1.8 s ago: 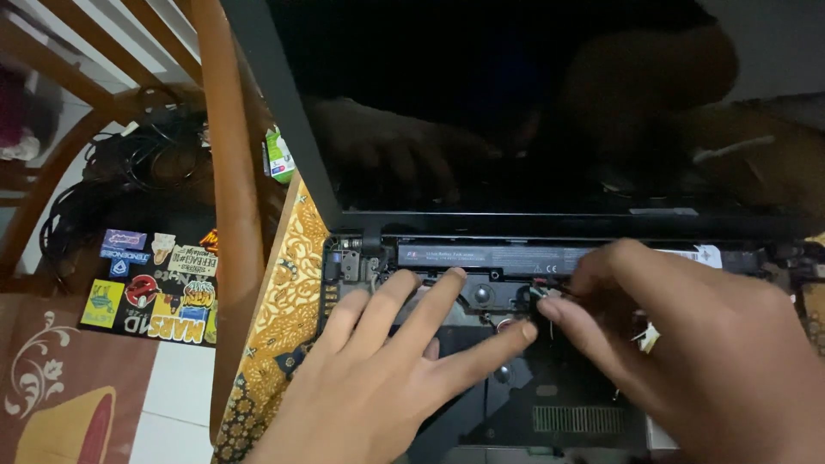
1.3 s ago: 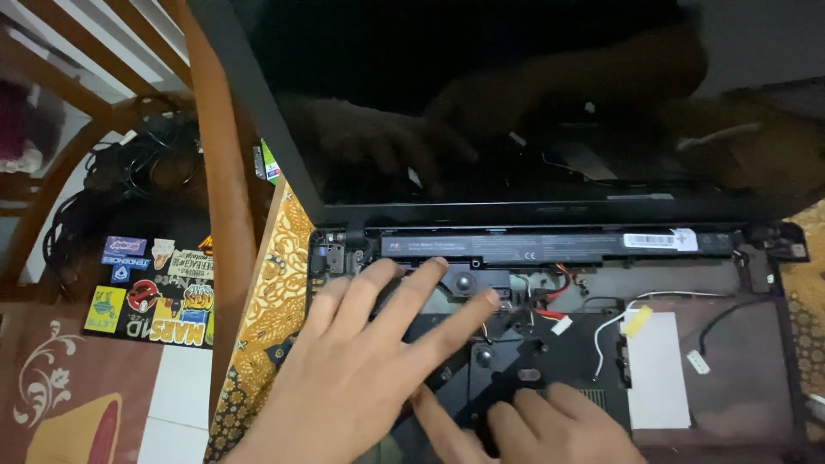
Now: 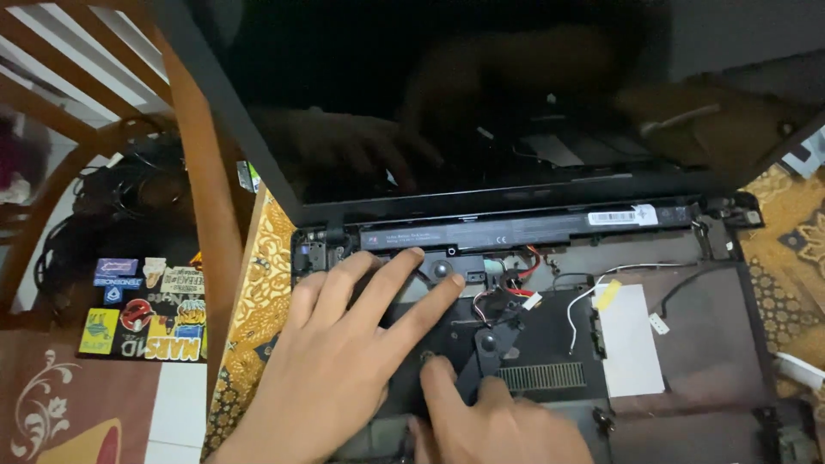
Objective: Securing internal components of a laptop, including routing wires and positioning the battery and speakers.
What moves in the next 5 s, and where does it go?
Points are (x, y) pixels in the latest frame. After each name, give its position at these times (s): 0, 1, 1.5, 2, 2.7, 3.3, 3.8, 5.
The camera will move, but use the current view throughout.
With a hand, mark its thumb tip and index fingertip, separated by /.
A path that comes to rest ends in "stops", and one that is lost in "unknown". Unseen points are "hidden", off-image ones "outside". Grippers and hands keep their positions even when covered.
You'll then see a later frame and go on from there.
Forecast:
long black speaker module: (472, 379) (496, 377) (655, 350) (663, 261) (664, 320) (657, 244) (663, 284) (648, 273)
left hand: (389, 343)/(453, 282) (380, 349)/(431, 273) (375, 342)/(421, 277) (390, 362)/(430, 283) (394, 333)/(429, 275) (389, 339)/(429, 278) (400, 327)/(431, 275) (447, 342)/(436, 273)
right hand: (407, 427)/(446, 381) outside/(441, 395) (685, 407)/(648, 307) (734, 275)/(703, 232) (717, 394)/(699, 309) (750, 248)/(711, 199) (750, 296)/(727, 250) (729, 286)/(696, 235)

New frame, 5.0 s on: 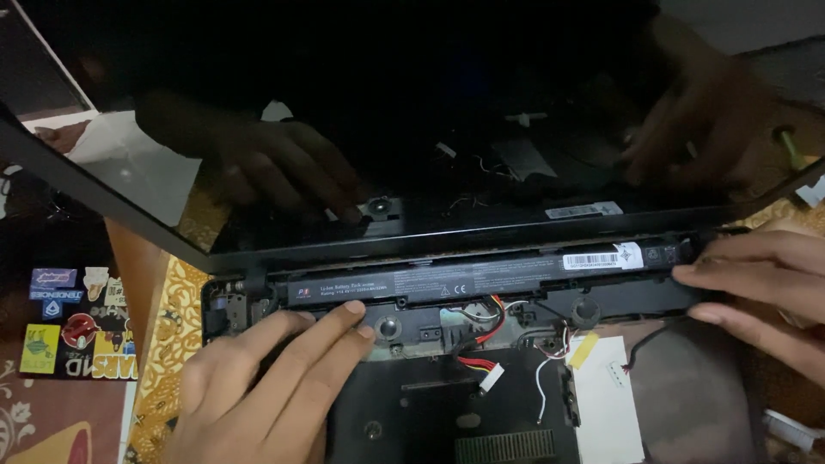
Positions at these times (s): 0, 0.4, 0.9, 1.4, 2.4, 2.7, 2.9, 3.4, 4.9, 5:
long black speaker module: (625, 300) (625, 303) (620, 311) (613, 316) (609, 302) (608, 298) (594, 292) (586, 287) (605, 287) (607, 289)
left hand: (384, 421)/(374, 328) (350, 369)/(375, 315) (417, 434)/(378, 321) (384, 361)/(394, 332) (448, 380)/(443, 321) (464, 380)/(446, 306) (463, 357)/(449, 290) (471, 386)/(453, 315) (472, 381)/(477, 292) (469, 361)/(486, 281)
right hand: (712, 315)/(679, 257) (715, 319)/(667, 264) (677, 310)/(686, 264) (667, 346)/(627, 273) (525, 394)/(510, 320) (526, 348)/(560, 322) (500, 373)/(506, 331) (548, 415)/(524, 309) (530, 395)/(513, 317) (544, 393)/(517, 318)

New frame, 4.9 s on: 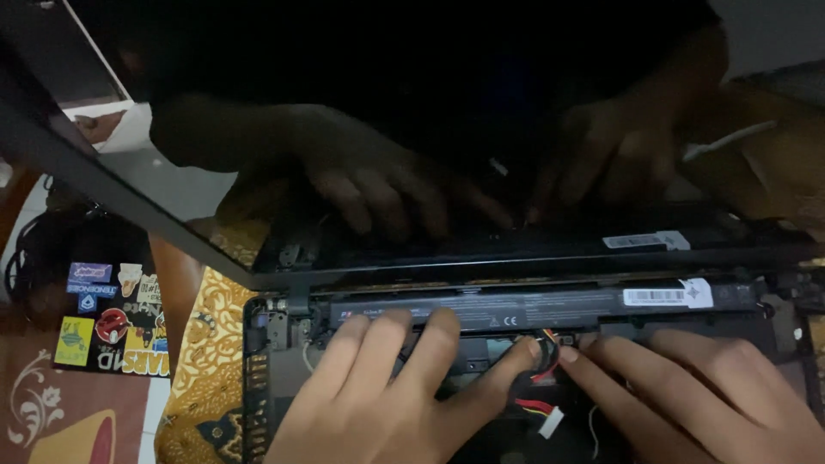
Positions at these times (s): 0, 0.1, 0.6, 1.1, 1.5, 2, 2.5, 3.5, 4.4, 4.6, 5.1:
long black speaker module: (670, 327) (672, 330) hidden hidden hidden hidden (660, 346) (676, 346) (687, 342) stops
black cable with white connector: hidden hidden hidden hidden hidden hidden hidden (703, 411) hidden hidden (645, 424)
left hand: (523, 421)/(534, 329) (520, 399)/(546, 319) (471, 425)/(528, 338) (418, 375)/(529, 335) (419, 376)/(523, 333) (421, 374)/(521, 337) (450, 379)/(538, 347) (460, 379)/(548, 341) outside/(541, 343) outside/(543, 340) (534, 436)/(503, 376)
right hand: (581, 437)/(564, 351) (599, 439)/(569, 353) (591, 438)/(572, 355) outside/(608, 360) outside/(628, 371) outside/(619, 374) (645, 434)/(594, 356) (752, 409)/(687, 360) outside/(611, 403) outside/(619, 400) (650, 418)/(644, 380)

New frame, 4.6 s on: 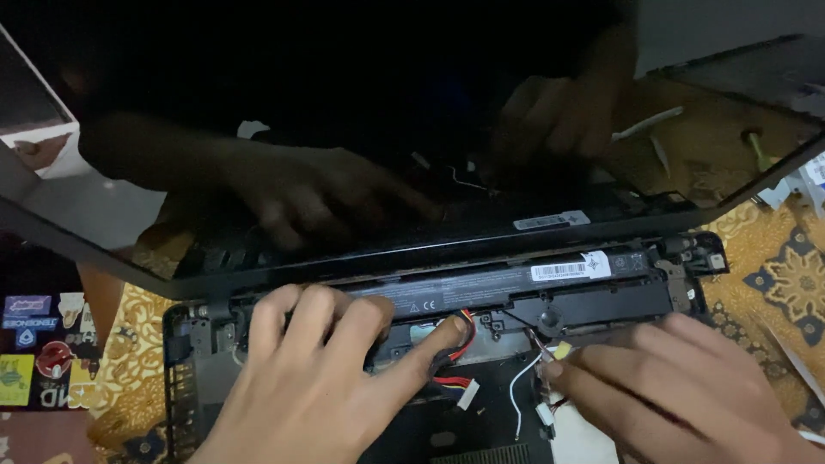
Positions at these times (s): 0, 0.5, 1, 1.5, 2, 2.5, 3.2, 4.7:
thin white wire: (520, 375) (520, 375) (540, 364) (527, 372) (527, 371) (547, 371) hidden (542, 354)
left hand: (458, 436)/(460, 312) (450, 401)/(421, 349) (552, 415)/(557, 356) (530, 365)/(522, 344) (514, 366)/(526, 342) (499, 365)/(518, 348) (542, 373)/(545, 323) (539, 344)/(532, 326)
right hand: (564, 426)/(537, 362) (566, 376)/(557, 341) (576, 383)/(552, 348) (578, 380)/(550, 348) (557, 378)/(547, 351) (566, 367)/(565, 353) (565, 455)/(541, 356) (587, 391)/(555, 349)

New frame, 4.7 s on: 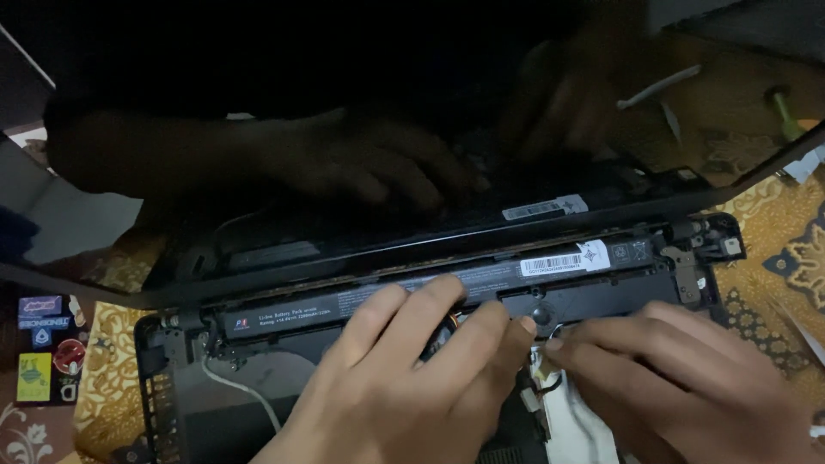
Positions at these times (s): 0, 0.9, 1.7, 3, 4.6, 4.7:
thin white wire: (534, 353) (527, 338) (516, 329) hidden (508, 318) (500, 317)
left hand: (523, 351)/(515, 330) (513, 360)/(507, 313) (492, 312)/(498, 307) (483, 316)/(490, 323) (503, 351)/(503, 346) (506, 355)/(502, 350)
right hand: (583, 391)/(548, 347) (552, 445)/(533, 340) outside/(523, 338) (514, 345)/(513, 326) (813, 333)/(793, 324) unknown

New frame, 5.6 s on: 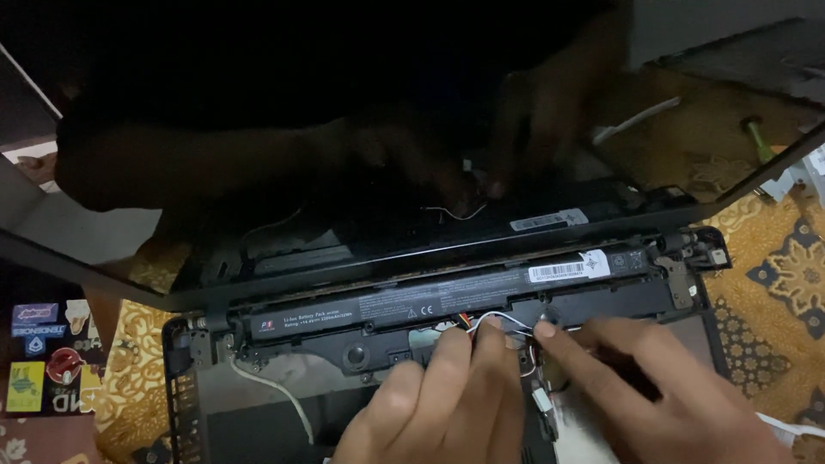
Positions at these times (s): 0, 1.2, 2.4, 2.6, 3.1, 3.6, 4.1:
left hand: (519, 377)/(504, 341) (498, 340)/(491, 356) (503, 341)/(492, 342) (500, 339)/(488, 339) (494, 332)/(493, 322) (478, 337)/(483, 314) (472, 328)/(484, 321)
right hand: (584, 395)/(545, 333) (541, 425)/(527, 316) (565, 410)/(527, 322) (573, 402)/(528, 324) (557, 411)/(525, 326) (550, 385)/(538, 358) (557, 417)/(527, 328)

